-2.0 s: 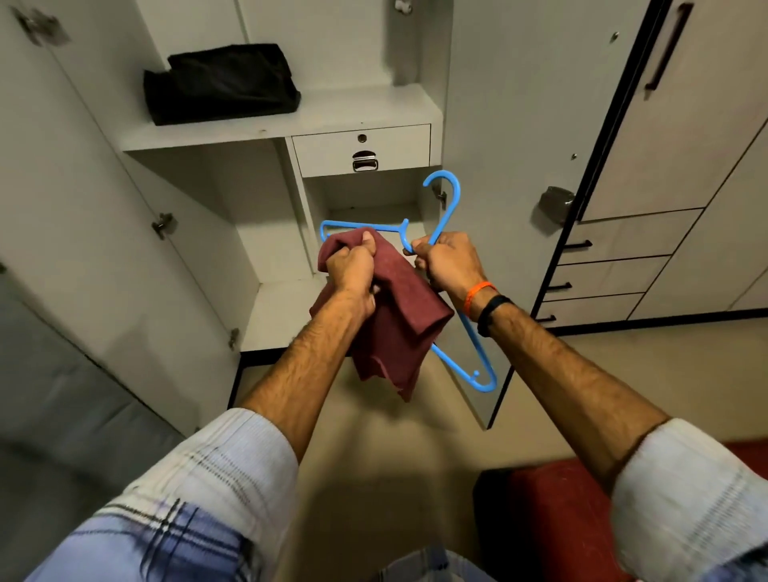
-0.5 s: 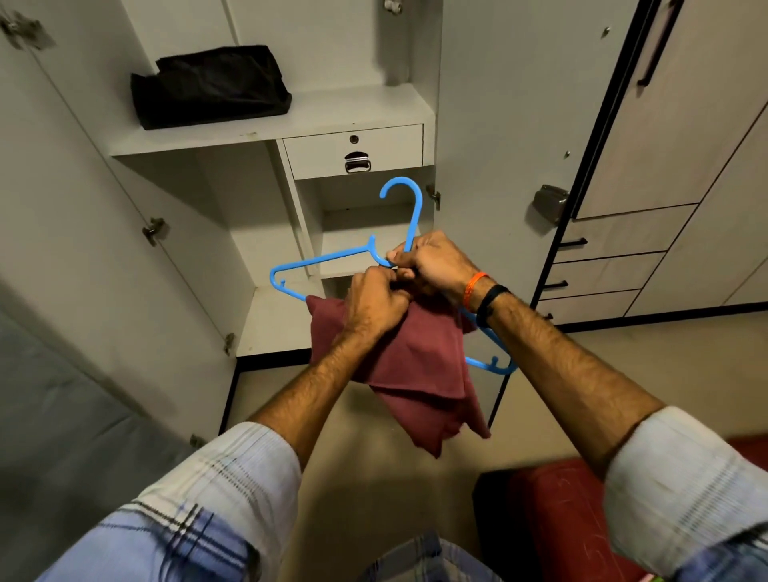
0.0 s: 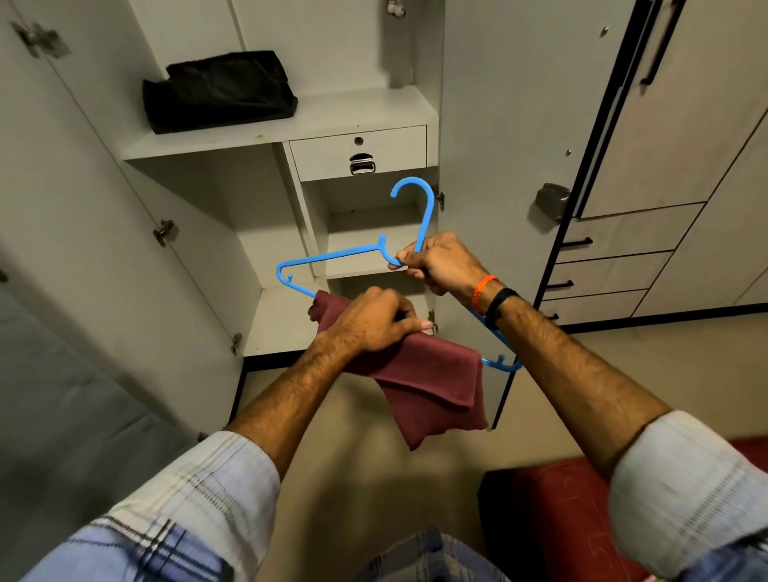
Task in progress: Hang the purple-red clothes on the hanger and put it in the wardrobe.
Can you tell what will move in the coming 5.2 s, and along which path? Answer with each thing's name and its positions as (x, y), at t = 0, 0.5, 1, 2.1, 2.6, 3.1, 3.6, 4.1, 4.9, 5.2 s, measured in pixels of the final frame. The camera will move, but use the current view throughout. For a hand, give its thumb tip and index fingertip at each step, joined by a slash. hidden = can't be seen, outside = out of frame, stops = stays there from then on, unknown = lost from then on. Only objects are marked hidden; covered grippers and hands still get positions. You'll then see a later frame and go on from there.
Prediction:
blue plastic hanger: (395, 262) (402, 256) (405, 263) (405, 271) (398, 277) (411, 279) (408, 278) (403, 275) (403, 270) (410, 257)
purple-red garment: (414, 366) (404, 357) (403, 361) (396, 363) (410, 367) (426, 375) (416, 373) (414, 376) (420, 370) (423, 350)
left hand: (431, 323)/(412, 329) (351, 292)/(324, 281) (351, 299)/(345, 318) (321, 293)/(317, 297) (360, 321)/(357, 315) (365, 321)/(361, 316) (384, 308)/(391, 306) (389, 336)/(390, 321) (394, 330)/(395, 320) (388, 314)/(386, 308)
right hand: (401, 252)/(393, 267) (408, 243)/(401, 259) (411, 250)/(403, 265) (412, 263)/(404, 276) (405, 267)/(402, 280) (419, 270)/(416, 283) (416, 269)/(411, 282) (411, 265)/(408, 279) (411, 261)/(407, 273) (417, 247)/(413, 261)

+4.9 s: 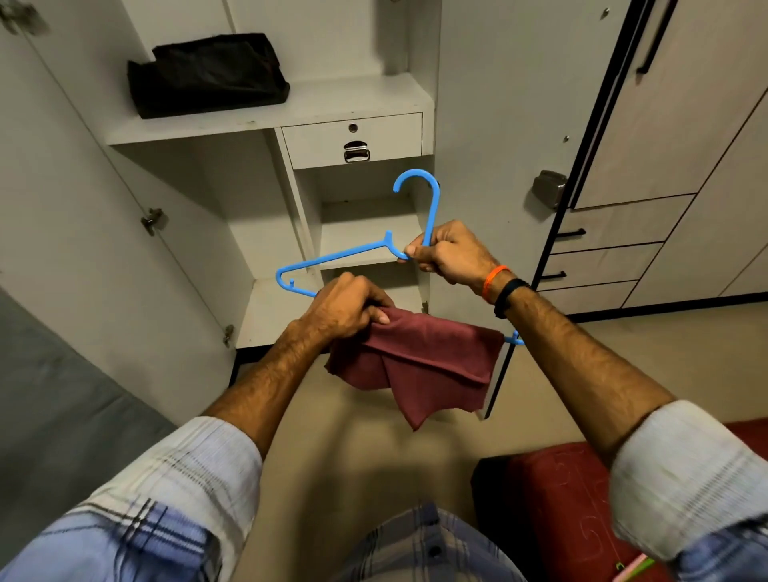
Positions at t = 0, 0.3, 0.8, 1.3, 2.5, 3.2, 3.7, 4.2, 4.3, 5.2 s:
blue plastic hanger: (401, 256) (408, 243) (391, 243) (404, 241) (403, 231) (394, 240) (394, 237) (390, 243) (390, 243) (341, 187)
purple-red garment: (418, 358) (421, 337) (411, 354) (422, 346) (418, 325) (419, 343) (420, 341) (420, 345) (419, 336) (365, 285)
left hand: (391, 317)/(392, 307) (386, 301)/(383, 295) (434, 320)/(434, 303) (457, 319)/(452, 294) (352, 284)/(361, 271) (380, 301)/(382, 292) (396, 306)/(389, 293) (394, 308)/(389, 301) (394, 307)/(390, 297) (315, 177)/(316, 186)
right hand: (408, 246)/(405, 259) (415, 233)/(410, 246) (398, 232)/(394, 246) (411, 231)/(406, 245) (412, 223)/(405, 237) (405, 231)/(401, 243) (406, 229)/(401, 239) (401, 235)/(398, 245) (401, 234)/(398, 246) (355, 181)/(360, 194)

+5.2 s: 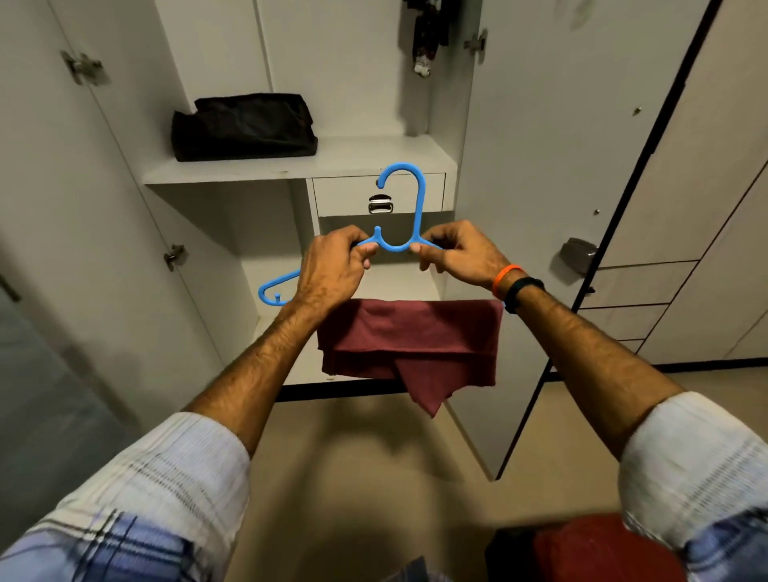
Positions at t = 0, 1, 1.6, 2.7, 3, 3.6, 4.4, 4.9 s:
blue plastic hanger: (396, 248) (350, 49) outside outside outside outside outside outside
purple-red garment: (414, 344) (387, 164) (389, 46) outside outside outside outside outside
left hand: (372, 238)/(372, 246) (363, 111)/(362, 121) outside outside outside outside outside outside
right hand: (411, 244)/(413, 256) (373, 50)/(372, 53) outside outside outside outside outside outside

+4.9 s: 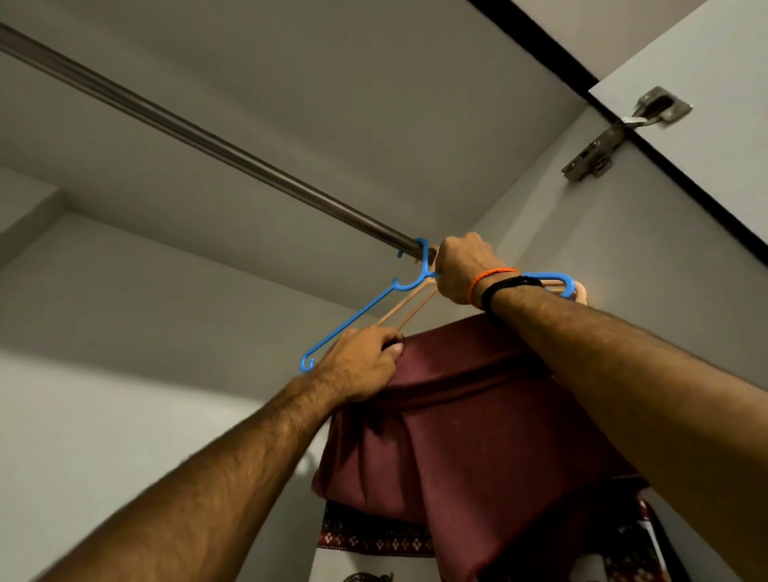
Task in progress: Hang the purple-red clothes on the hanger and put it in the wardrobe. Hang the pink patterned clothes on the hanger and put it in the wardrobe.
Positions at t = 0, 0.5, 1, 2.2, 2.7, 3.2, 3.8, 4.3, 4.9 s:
blue plastic hanger: (413, 284) (423, 281) (422, 225) hidden hidden hidden hidden hidden hidden
purple-red garment: (462, 432) (464, 443) (427, 458) hidden hidden hidden hidden hidden hidden
left hand: (398, 344)/(406, 349) (396, 333)/(391, 320) (361, 371)/(342, 359) unknown
right hand: (442, 268)/(439, 262) (424, 284)/(421, 263) (387, 350)/(414, 340) unknown

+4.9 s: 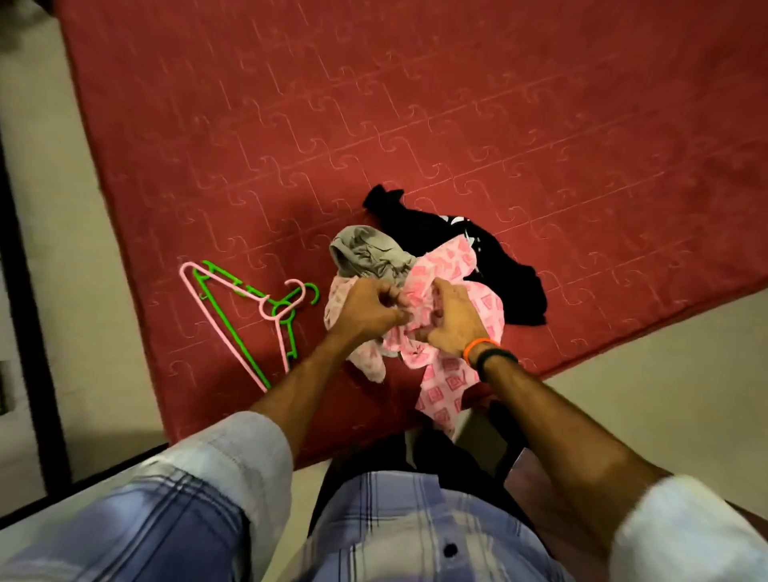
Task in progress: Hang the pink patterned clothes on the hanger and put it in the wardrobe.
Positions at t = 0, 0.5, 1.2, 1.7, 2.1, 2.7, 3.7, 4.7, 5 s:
pink patterned pants: (442, 318) (414, 378) outside outside outside outside outside outside outside
left hand: (408, 319)/(404, 312) (344, 401)/(343, 383) outside outside outside outside outside outside outside
right hand: (409, 336)/(432, 285) (394, 387)/(376, 377) outside outside outside outside outside outside outside

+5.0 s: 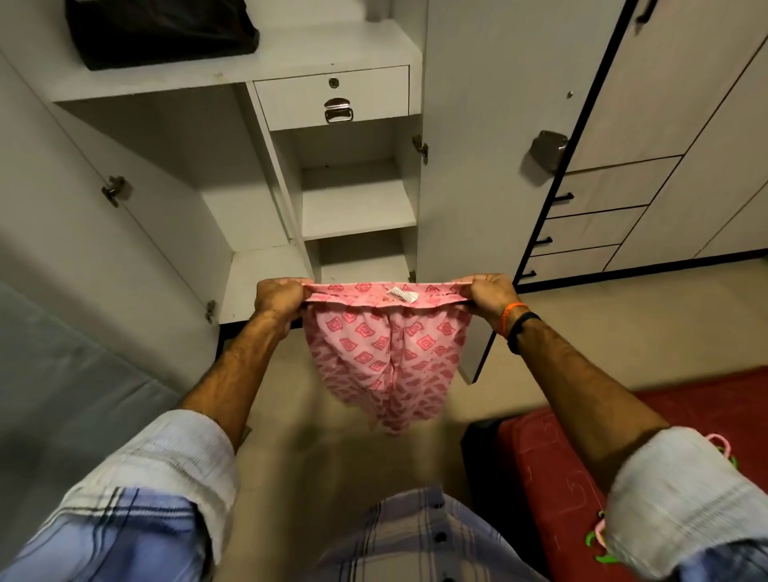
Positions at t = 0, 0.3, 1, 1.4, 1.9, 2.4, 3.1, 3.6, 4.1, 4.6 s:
pink patterned pants: (388, 346) (391, 339) (391, 331) (394, 347) (405, 353) (398, 356) (403, 335) (387, 346) (387, 346) (392, 356)
left hand: (310, 297)/(315, 286) (318, 293)/(320, 283) (320, 284)/(333, 288) (323, 297)/(339, 297) (384, 277)/(387, 283) (401, 245)/(414, 268) (386, 289)/(377, 278) (381, 289)/(372, 283) (386, 316)/(375, 305) (414, 313)/(410, 320)
right hand: (456, 295)/(446, 291) (461, 304)/(450, 289) (453, 279)/(444, 281) (457, 291)/(442, 291) (405, 273)/(408, 288) (399, 269)/(382, 266) (412, 274)/(402, 268) (417, 278)/(412, 272) (394, 286)/(388, 283) (413, 302)/(419, 296)

